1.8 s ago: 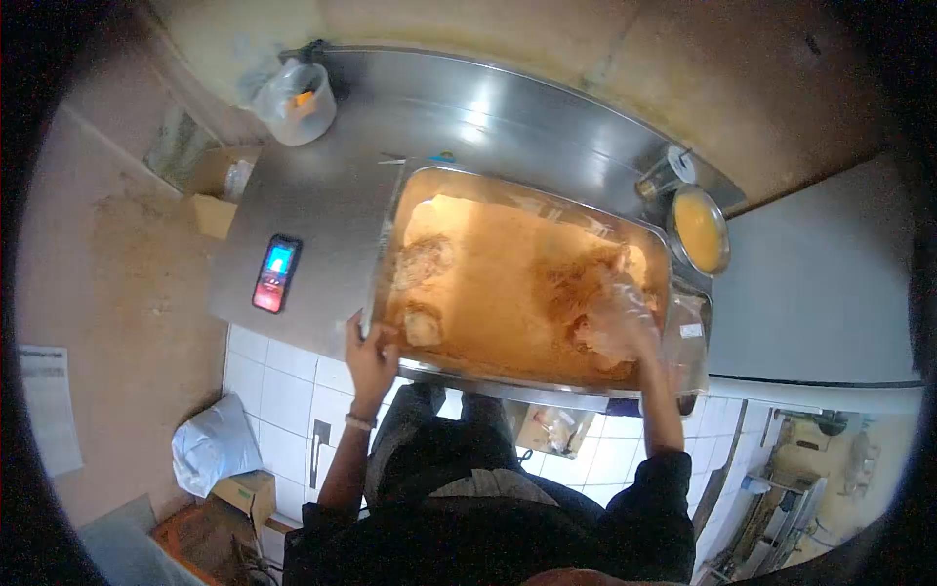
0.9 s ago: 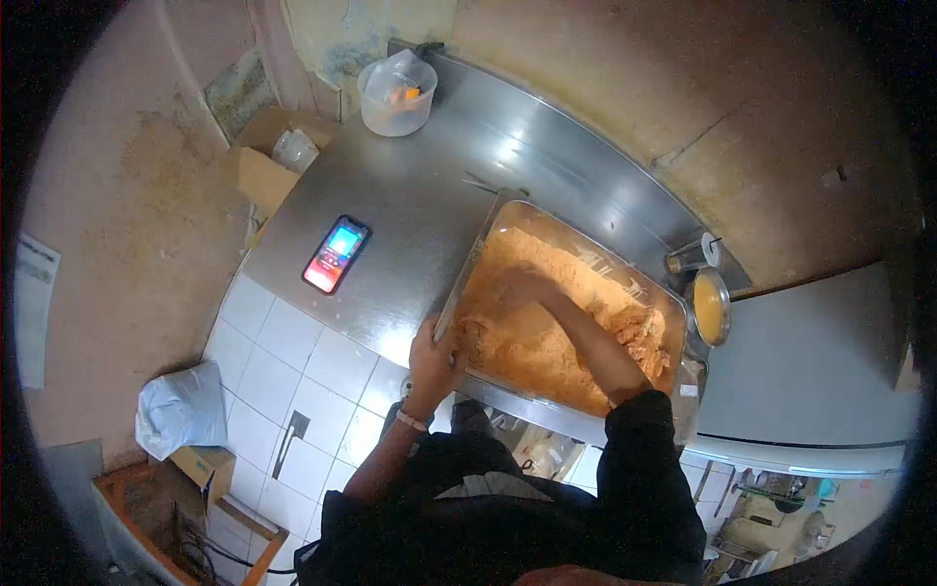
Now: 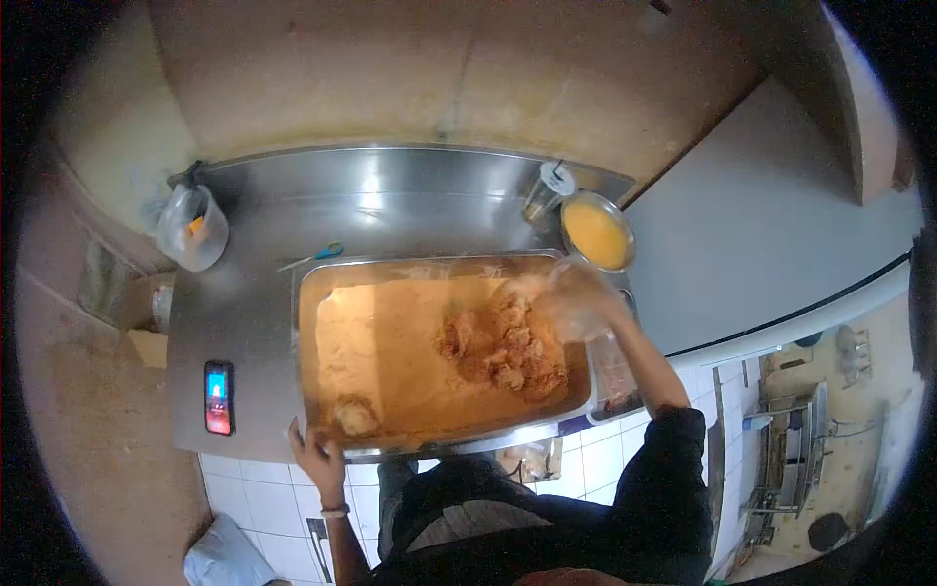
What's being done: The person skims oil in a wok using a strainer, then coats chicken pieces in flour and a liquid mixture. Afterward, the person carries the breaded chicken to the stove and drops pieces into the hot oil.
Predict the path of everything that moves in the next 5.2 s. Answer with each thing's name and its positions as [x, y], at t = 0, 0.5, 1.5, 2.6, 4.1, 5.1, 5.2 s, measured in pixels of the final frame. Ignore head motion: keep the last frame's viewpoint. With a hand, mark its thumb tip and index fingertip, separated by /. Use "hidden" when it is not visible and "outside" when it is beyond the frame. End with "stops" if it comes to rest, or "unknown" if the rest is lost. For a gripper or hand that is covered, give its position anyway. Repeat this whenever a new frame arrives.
flour-coated chicken piece: [564, 300] [595, 243] hidden hidden hidden hidden hidden
small round flour-coated chicken piece: [354, 416] [354, 416] [354, 416] [611, 252] hidden hidden hidden
left hand: [328, 441]/[322, 429] [322, 439]/[320, 431] [325, 438]/[323, 429] [327, 439]/[322, 429] [428, 451]/[397, 423] [319, 414]/[297, 402] [320, 416]/[297, 403]
right hand: [543, 315]/[546, 293] [590, 237]/[594, 236] [496, 345]/[501, 338] [602, 251]/[605, 243] [417, 373]/[428, 359] [341, 402]/[335, 388] [368, 405]/[360, 392]

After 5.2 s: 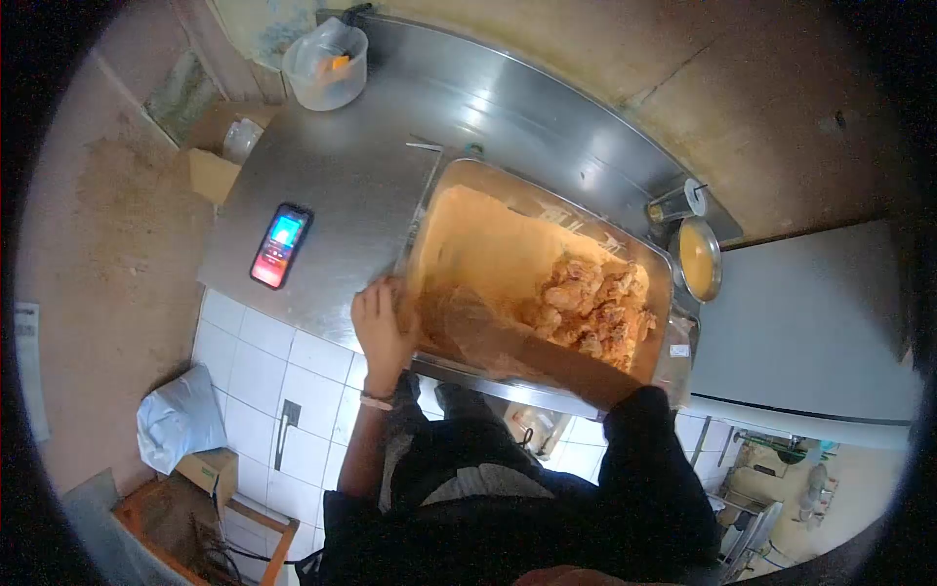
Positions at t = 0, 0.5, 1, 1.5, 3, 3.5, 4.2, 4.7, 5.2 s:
heap of battered chicken pieces: [593, 308] [593, 308] [593, 308] [593, 308] [530, 287] [527, 280] [504, 289] [502, 287] [545, 293]
left hand: [413, 307]/[396, 283] [414, 311]/[401, 282] [415, 308]/[401, 283] [415, 312]/[401, 281] [421, 318]/[410, 293] stops
right hand: [449, 315]/[446, 299] [542, 292]/[543, 281] [546, 318]/[536, 304] [637, 321]/[638, 302] [573, 309]/[572, 296] [615, 301]/[609, 287] [505, 254]/[503, 233] [500, 214]/[498, 197] [509, 293]/[493, 278]

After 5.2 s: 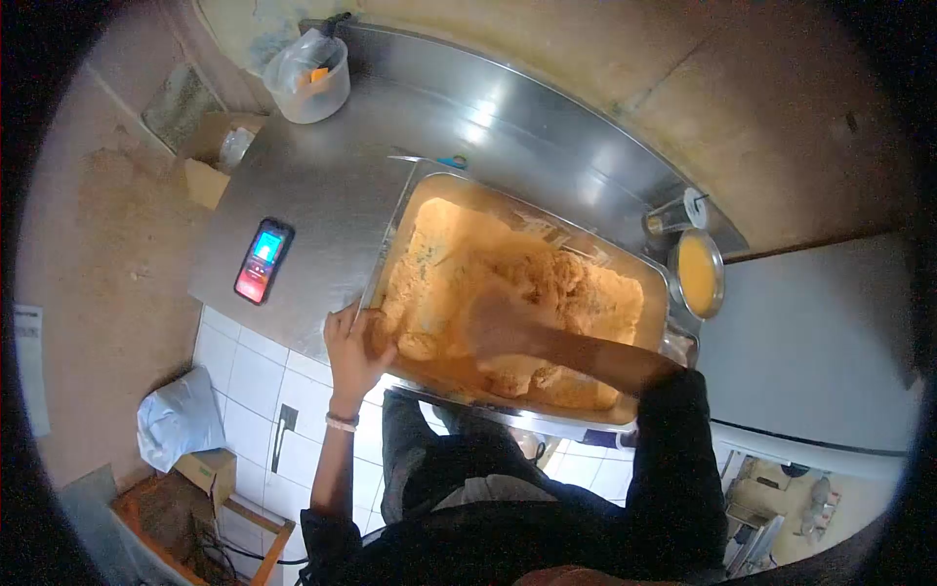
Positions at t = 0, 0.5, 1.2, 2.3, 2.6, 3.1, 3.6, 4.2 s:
heap of battered chicken pieces: [524, 315] [541, 318] [518, 288] [521, 303] [535, 307] [561, 325] [557, 318] [531, 323]
left hand: [390, 346]/[376, 317] [392, 342]/[379, 319] [388, 346]/[377, 322] [379, 336]/[368, 311] [375, 333]/[365, 305] [385, 338]/[367, 304] stops
right hand: [482, 316]/[468, 300] [589, 368]/[584, 355] [514, 297]/[508, 278] [513, 322]/[512, 313] [425, 317]/[424, 305] [603, 343]/[598, 325] [572, 264]/[571, 252] [532, 277]/[530, 266]

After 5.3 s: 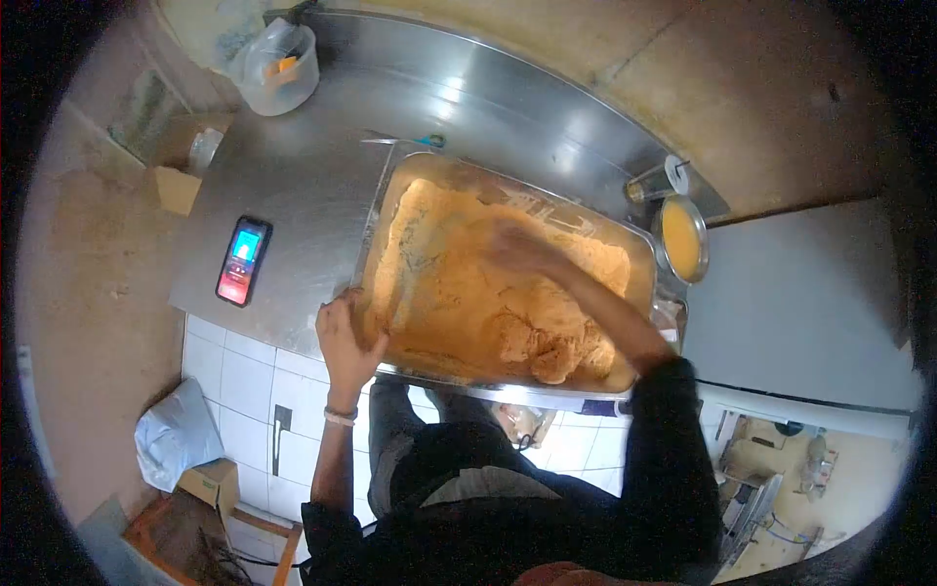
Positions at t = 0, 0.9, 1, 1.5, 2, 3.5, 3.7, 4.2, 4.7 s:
heap of battered chicken pieces: [539, 311] [557, 296] [554, 294] [543, 291] [545, 299] [475, 276] [479, 279] [462, 279] [450, 295]
left hand: [379, 329]/[358, 296] [379, 326]/[360, 294] [378, 328]/[359, 295] [382, 331]/[364, 301] stops
right hand: [506, 284]/[500, 260] [621, 291]/[626, 280] [607, 277]/[612, 268] [490, 325]/[491, 309] [596, 330]/[595, 322] [478, 311]/[473, 288] [541, 320]/[538, 297] [545, 235]/[549, 225] [426, 262]/[423, 241]

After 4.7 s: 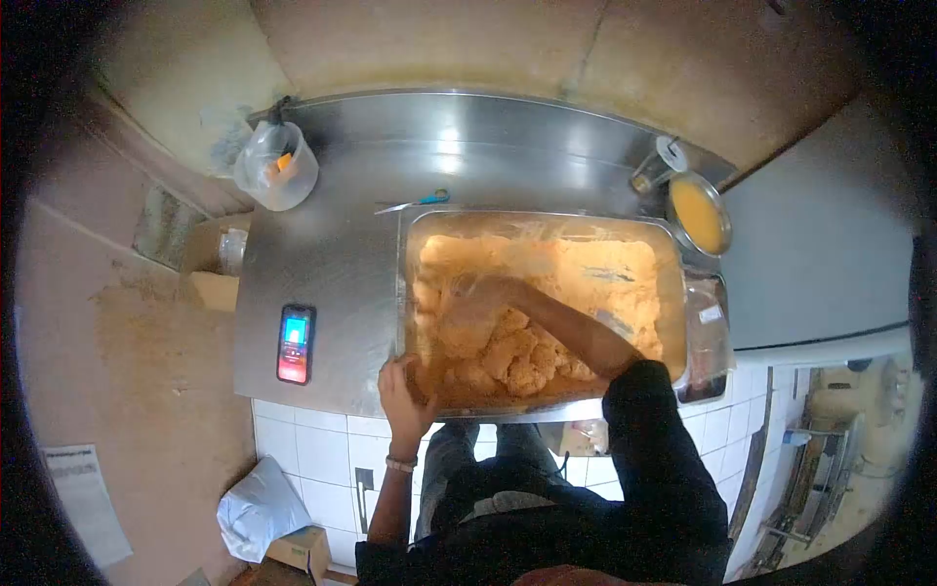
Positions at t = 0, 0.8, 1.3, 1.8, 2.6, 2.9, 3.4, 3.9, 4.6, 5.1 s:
large steel tray of orange flour: [539, 311] [539, 311] [524, 319] [475, 413] outside outside outside outside stops
heap of battered chicken pieces: [490, 334] [524, 317] [510, 325] [474, 461] outside outside outside outside stops
left hand: [434, 386]/[414, 360] [430, 351]/[403, 324] [393, 350]/[372, 329] [378, 518]/[366, 519] outside outside outside outside outside outside
right hand: [460, 309]/[454, 291] [646, 316]/[639, 307] [669, 304]/[663, 300] [639, 332]/[626, 326] outside outside outside outside outside outside

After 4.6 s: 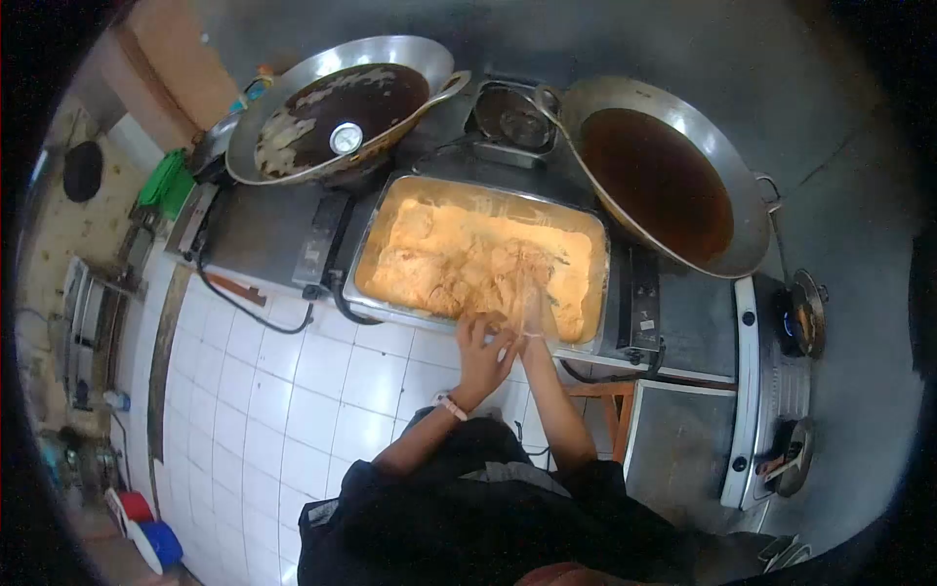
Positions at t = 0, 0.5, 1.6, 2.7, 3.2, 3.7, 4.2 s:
heap of battered chicken pieces: [457, 272] [457, 272] [447, 270] [429, 246] [440, 262] [433, 248] [457, 257]
left hand: [515, 345]/[511, 337] [516, 341]/[513, 335] [375, 271]/[360, 248] [368, 258]/[354, 239] stops
right hand: [519, 282]/[517, 273] [518, 291]/[516, 284] [488, 253]/[488, 244] [468, 239]/[468, 234] [393, 254]/[396, 246] [464, 278]/[459, 257] [408, 292]/[398, 282]

